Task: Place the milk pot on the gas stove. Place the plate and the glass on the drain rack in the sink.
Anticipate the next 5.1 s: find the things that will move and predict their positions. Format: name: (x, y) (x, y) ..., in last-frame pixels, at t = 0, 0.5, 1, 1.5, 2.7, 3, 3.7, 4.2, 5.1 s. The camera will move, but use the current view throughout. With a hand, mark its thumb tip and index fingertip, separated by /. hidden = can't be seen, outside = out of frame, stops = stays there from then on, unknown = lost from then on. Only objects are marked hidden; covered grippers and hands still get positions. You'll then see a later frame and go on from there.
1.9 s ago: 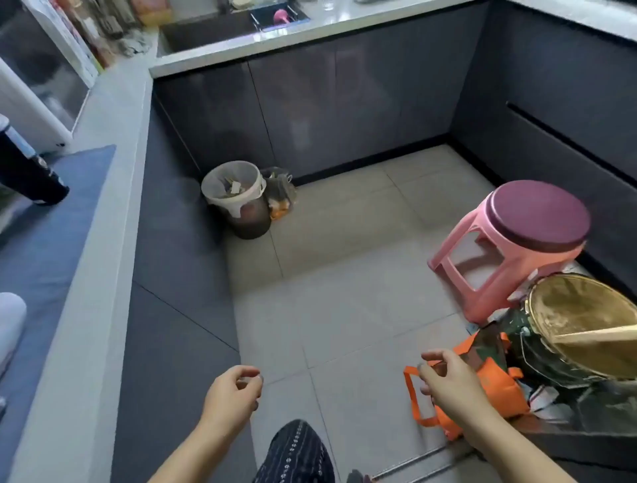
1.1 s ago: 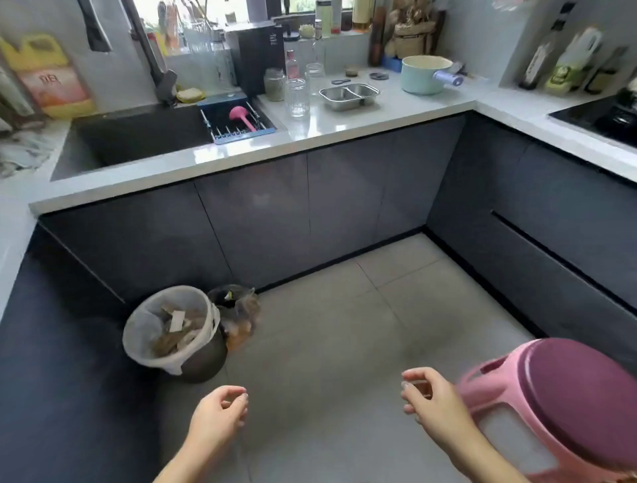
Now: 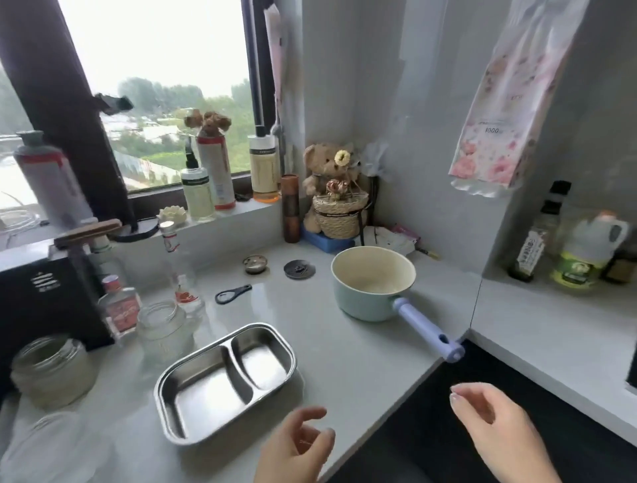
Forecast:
mint milk pot with purple handle: (372, 283) (373, 279) (523, 312) outside outside outside hidden hidden hidden
steel two-compartment plate: (226, 381) (226, 381) (226, 381) (226, 381) (226, 381) (226, 381) (226, 381) (226, 381) (200, 340)
left hand: (331, 435)/(331, 420) (389, 332)/(387, 318) (510, 378)/(514, 357) outside outside outside (614, 428)/(627, 414) (225, 473)/(200, 457) (143, 385)/(140, 382)
right hand: (444, 399)/(445, 398) (410, 327)/(413, 329) (547, 398)/(553, 407) unknown

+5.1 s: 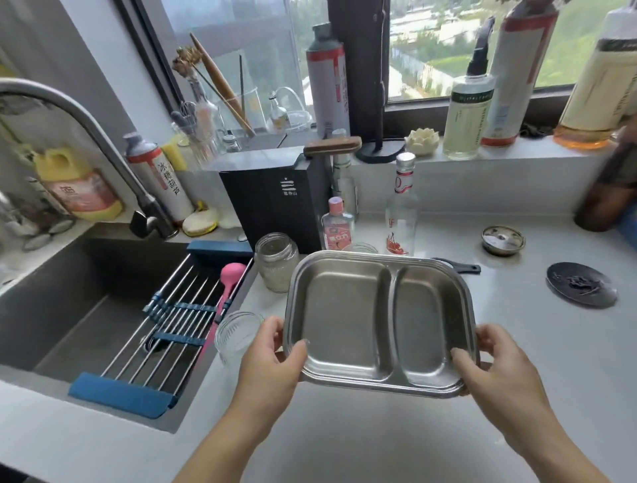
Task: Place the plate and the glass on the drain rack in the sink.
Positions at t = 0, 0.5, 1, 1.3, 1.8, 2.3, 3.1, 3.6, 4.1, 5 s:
steel two-compartment plate: (380, 321) (219, 289) (106, 315) (83, 311) (80, 316) (82, 329) (212, 335) (284, 346) (292, 354) (285, 354)
clear ribbed glass jar: (239, 341) (239, 341) (237, 340) (180, 288) (175, 266) (197, 269) stops
tinted glass jar: (278, 262) (278, 262) (278, 262) (278, 262) (278, 262) (278, 262) (278, 262) (276, 261) (195, 270) (174, 289)
left hand: (305, 341)/(303, 337) (124, 303)/(122, 299) (49, 344)/(32, 339) (31, 340)/(12, 337) (35, 345)/(16, 344) (32, 360)/(11, 357) (160, 350)/(157, 340) (270, 282)/(261, 248) (198, 288)/(183, 253) (201, 296)/(174, 261)
right hand: (454, 351)/(457, 348) (318, 327)/(302, 310) (213, 382)/(259, 325) (173, 319)/(198, 274) (170, 280)/(192, 244) (188, 280)/(199, 248) (256, 325)/(264, 317) (326, 351)/(335, 335) (342, 375)/(337, 345) (337, 359)/(337, 338)

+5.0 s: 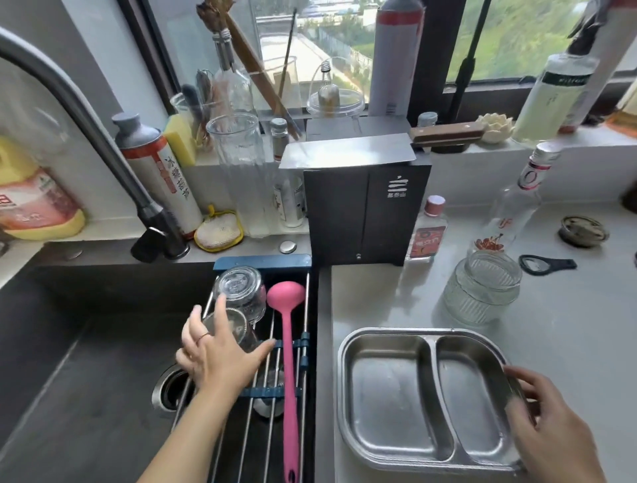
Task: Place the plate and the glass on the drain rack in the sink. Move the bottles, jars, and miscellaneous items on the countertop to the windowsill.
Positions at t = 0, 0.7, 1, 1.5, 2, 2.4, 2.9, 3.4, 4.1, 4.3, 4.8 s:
steel two-compartment plate: (431, 399) (445, 399) (437, 398) (433, 397) (429, 391) (283, 313) (228, 320) (216, 313) (231, 287) stops
wide ribbed glass jar: (482, 287) (483, 280) (444, 261) (207, 403) (216, 395) (203, 406) (203, 406) (203, 406) hidden hidden hidden
tall clear bottle with red label: (513, 204) (513, 204) (513, 204) (513, 204) (513, 204) (513, 204) (513, 204) (513, 204) (513, 204) (513, 204) (494, 212)
left hand: (274, 335)/(224, 293) (509, 309)/(459, 267) (466, 289)/(417, 244) (226, 401)/(188, 359) (251, 406)/(219, 330) (199, 381)/(166, 350) (164, 349)/(148, 316) (187, 356)/(158, 336) (448, 351)/(418, 304) (495, 321)/(457, 279) (490, 300)/(431, 274)
right hand: (504, 396)/(495, 369) (525, 424)/(519, 390) (510, 421)/(508, 378) (477, 394)/(491, 358) (491, 398)/(492, 395) (349, 310)/(343, 312) (259, 259)/(261, 256) (244, 312)/(251, 293) (500, 329)/(499, 308) (542, 309)/(541, 287) (478, 232)/(491, 218)

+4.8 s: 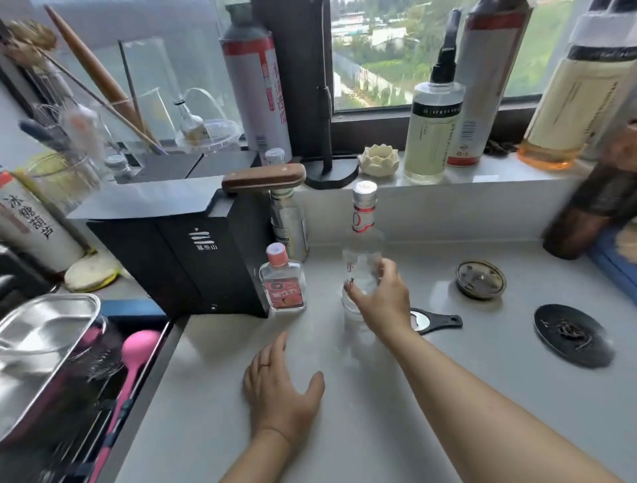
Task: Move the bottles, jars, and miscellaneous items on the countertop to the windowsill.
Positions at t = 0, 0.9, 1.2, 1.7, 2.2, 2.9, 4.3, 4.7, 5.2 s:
tall clear bottle with red label: (362, 259) (318, 213) stops
small bottle with pink cap and label: (283, 282) (283, 282) (343, 268) (358, 228) (355, 236) stops
small round brown jar: (480, 280) (480, 280) (480, 280) (480, 280) (480, 280) (366, 374) (127, 174) (156, 153) (163, 158)
black bottle opener: (434, 321) (434, 321) (434, 321) (434, 321) (434, 321) (434, 321) (219, 166) (214, 155) (218, 161)
left hand: (319, 375)/(286, 331) (316, 378)/(287, 329) (317, 377)/(288, 334) (321, 375)/(288, 336) (327, 376)/(290, 340) (370, 399)/(336, 335) (150, 192)/(120, 142) (172, 162)/(141, 130) (202, 159)/(172, 111)
right hand: (348, 281)/(371, 264) (280, 301)/(289, 265) (351, 282)/(348, 257) (356, 241)/(367, 223) (418, 263)/(442, 235) (356, 395)/(366, 336) (243, 168)/(251, 151) (227, 156)/(238, 150) (296, 167)/(300, 147)

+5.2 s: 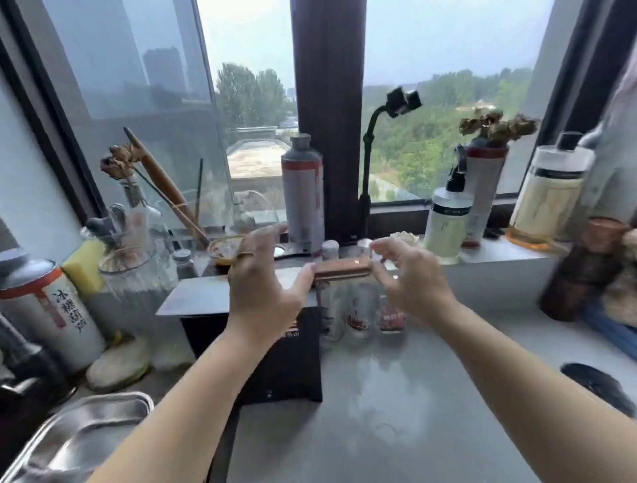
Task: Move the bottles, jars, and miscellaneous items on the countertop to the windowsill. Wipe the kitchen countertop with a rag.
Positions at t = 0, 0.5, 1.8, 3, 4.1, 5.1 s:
flat black round lid: (597, 386) (601, 394) (499, 248) (505, 252) stops
left hand: (318, 262)/(289, 224) outside/(453, 407) (518, 482)/(453, 414) outside outside unknown
right hand: (371, 261)/(370, 244) (601, 421)/(622, 397) (481, 253)/(519, 230) outside outside outside

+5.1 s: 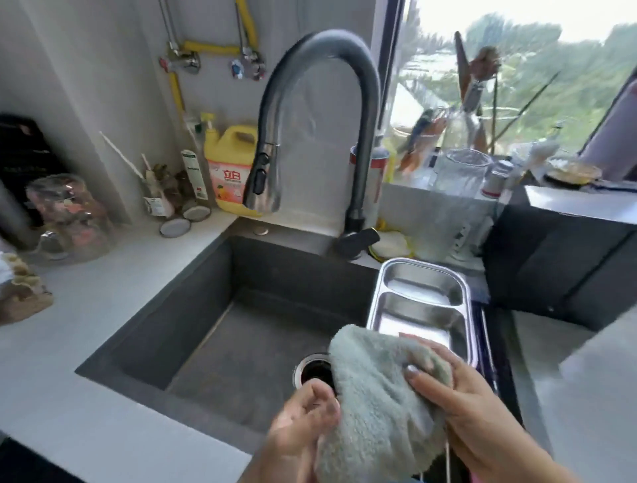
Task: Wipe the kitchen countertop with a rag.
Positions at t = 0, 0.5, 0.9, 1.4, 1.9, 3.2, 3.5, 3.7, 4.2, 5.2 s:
gray-green rag: (383, 403) outside outside outside outside outside outside outside outside outside
left hand: (362, 434)/(342, 422) outside outside outside outside outside outside outside outside outside
right hand: (402, 385)/(390, 350) outside outside outside outside outside outside outside outside outside

